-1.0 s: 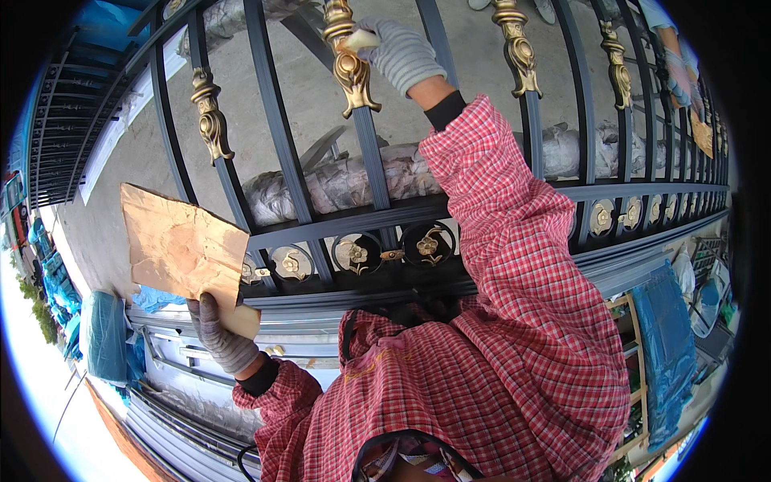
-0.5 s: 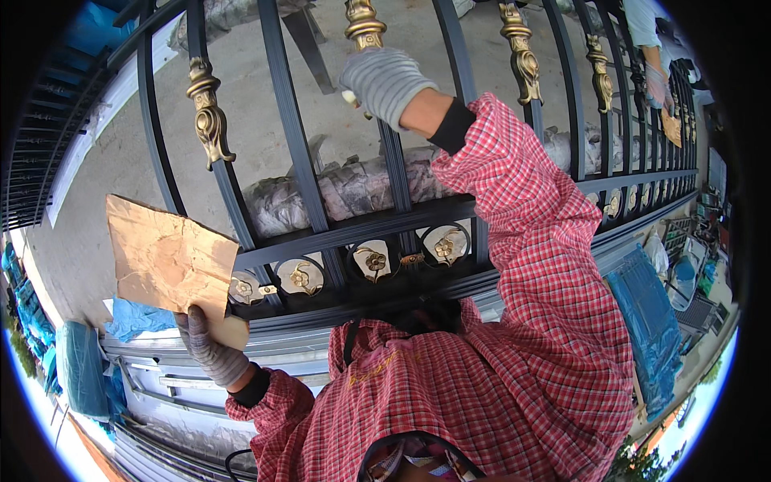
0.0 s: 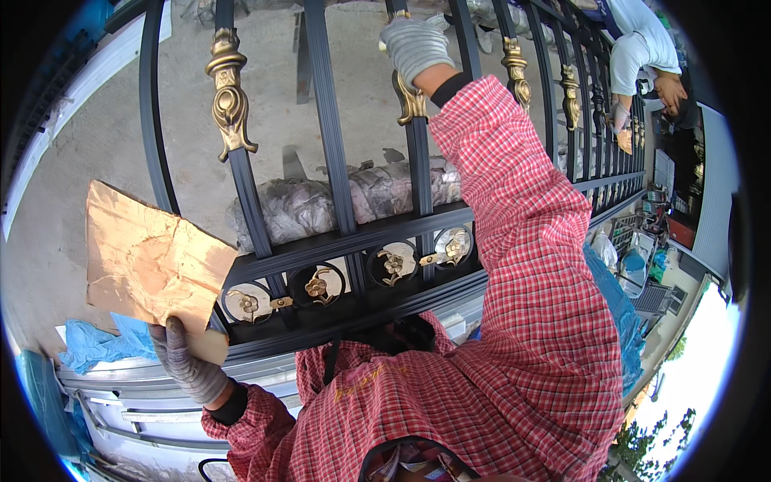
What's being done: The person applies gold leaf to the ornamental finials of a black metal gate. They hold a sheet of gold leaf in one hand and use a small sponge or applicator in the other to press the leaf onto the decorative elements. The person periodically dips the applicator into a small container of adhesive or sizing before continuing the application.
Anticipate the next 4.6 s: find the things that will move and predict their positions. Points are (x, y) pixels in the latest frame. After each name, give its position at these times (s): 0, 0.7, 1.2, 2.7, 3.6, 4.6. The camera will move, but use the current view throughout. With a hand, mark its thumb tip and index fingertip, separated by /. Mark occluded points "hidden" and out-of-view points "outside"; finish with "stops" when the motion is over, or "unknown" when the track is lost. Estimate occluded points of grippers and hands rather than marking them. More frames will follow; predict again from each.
gold-coated sheet with spare sponge: (154, 263) (134, 280) (132, 255) (114, 287) (114, 294) (123, 294)
small cream sponge applicator: (384, 46) (429, 88) (436, 83) (259, 79) (242, 113) hidden
left hand: (168, 325)/(159, 301) (145, 341)/(138, 318) (146, 326)/(139, 303) (134, 348)/(125, 324) (128, 351)/(122, 325) (128, 343)/(127, 323)
right hand: (401, 54)/(399, 47) (419, 93)/(430, 87) (429, 86)/(436, 78) (246, 86)/(262, 73) (237, 121)/(241, 105) (257, 93)/(259, 87)

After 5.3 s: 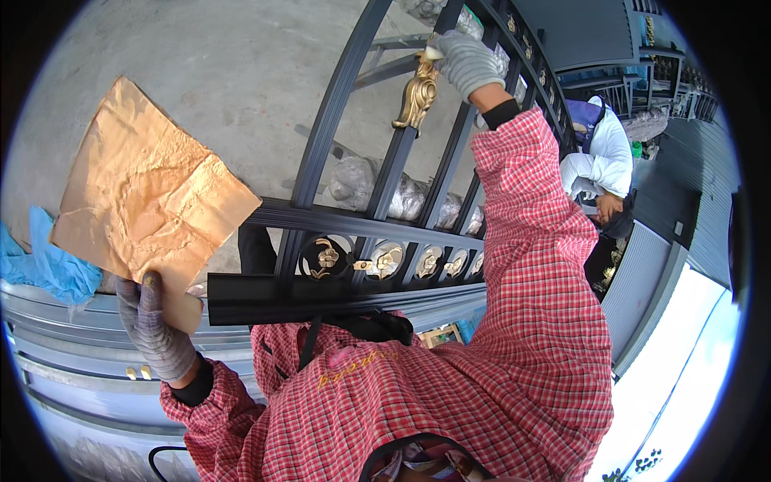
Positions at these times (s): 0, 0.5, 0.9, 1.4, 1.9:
gold-coated sheet with spare sponge: (151, 190) (149, 196) (147, 190) (157, 188) (164, 198)
small cream sponge applicator: (432, 53) (462, 52) (455, 44) (468, 41) (470, 65)
left hand: (147, 282)/(133, 247) (146, 281)/(132, 246) (145, 279)/(128, 245) (155, 288)/(133, 244) (173, 296)/(147, 252)
right hand: (439, 61)/(435, 49) (459, 59)/(460, 44) (453, 50)/(455, 37) (468, 48)/(476, 33) (466, 63)/(478, 55)

